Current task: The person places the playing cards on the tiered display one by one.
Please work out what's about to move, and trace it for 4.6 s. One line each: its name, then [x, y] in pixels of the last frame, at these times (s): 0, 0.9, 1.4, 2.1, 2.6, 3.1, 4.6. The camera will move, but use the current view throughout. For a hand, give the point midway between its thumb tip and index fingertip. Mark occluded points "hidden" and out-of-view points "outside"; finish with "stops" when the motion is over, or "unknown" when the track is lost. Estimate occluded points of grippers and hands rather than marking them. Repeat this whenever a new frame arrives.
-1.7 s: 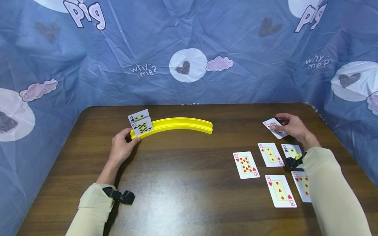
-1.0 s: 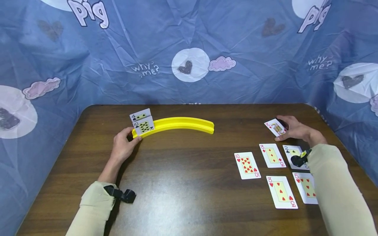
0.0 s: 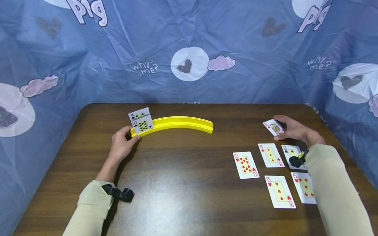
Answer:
king of diamonds card: [274, 128] [274, 128] [274, 126] [274, 127] [274, 126] [275, 128] [258, 108]
right hand: [267, 127] [267, 127] [266, 125] [269, 126] [268, 125] [272, 122] [258, 104]

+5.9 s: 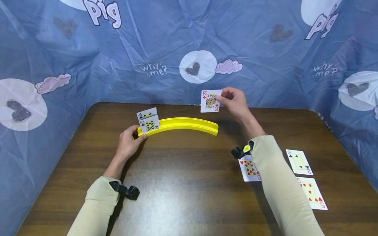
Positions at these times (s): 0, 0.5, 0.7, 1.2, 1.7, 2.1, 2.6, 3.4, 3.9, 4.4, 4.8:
king of diamonds card: [211, 101] [196, 102] [190, 104] [177, 107] [172, 108] [170, 110] [168, 112] stops
right hand: [214, 98] [199, 99] [194, 100] [181, 103] [176, 104] [175, 106] [173, 108] [173, 109] [173, 110] [182, 105] [191, 100]

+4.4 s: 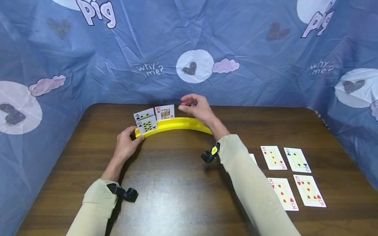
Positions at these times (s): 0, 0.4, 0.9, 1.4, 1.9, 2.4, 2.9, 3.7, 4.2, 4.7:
ten of hearts card: [253, 159] [253, 159] [253, 159] [253, 159] [253, 159] [253, 159] [253, 159] [253, 159] [254, 170] [254, 168]
right hand: [179, 105] [188, 100] [204, 96] [224, 100] [234, 116] [244, 130] [245, 144] [246, 155] [245, 160] [244, 162]

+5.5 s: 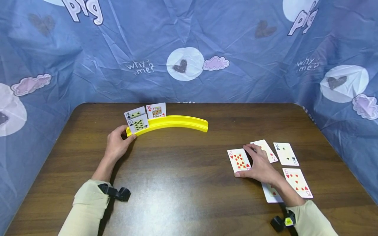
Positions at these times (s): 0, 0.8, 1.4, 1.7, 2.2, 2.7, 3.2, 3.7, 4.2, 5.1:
ten of hearts card: [239, 161] [240, 163] [241, 163] [242, 159] [239, 148] [233, 136] [221, 124] [209, 115] [195, 111] [173, 111]
right hand: [235, 157] [237, 155] [240, 152] [241, 154] [239, 146] [232, 134] [221, 123] [210, 115] [196, 110] [175, 110]

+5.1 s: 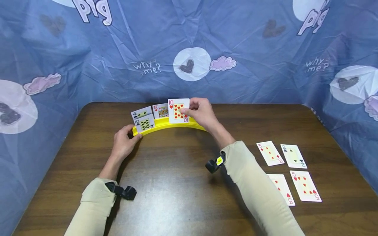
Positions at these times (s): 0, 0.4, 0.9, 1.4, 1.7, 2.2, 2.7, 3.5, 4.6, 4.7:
ten of hearts card: [179, 111] [173, 112] [170, 114] [167, 115] [166, 116] [164, 117] stops
right hand: [181, 110] [176, 112] [173, 113] [170, 114] [168, 115] stops

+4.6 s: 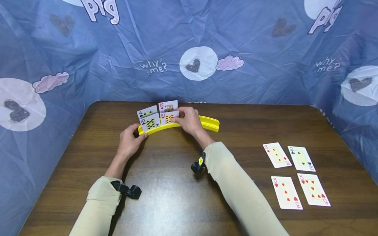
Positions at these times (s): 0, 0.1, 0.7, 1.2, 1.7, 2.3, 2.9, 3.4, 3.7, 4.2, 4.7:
right hand: [172, 116] [172, 116] [174, 117] [177, 117] [183, 112] [203, 101] [239, 104] [256, 112] [264, 120] [269, 131] [269, 142]

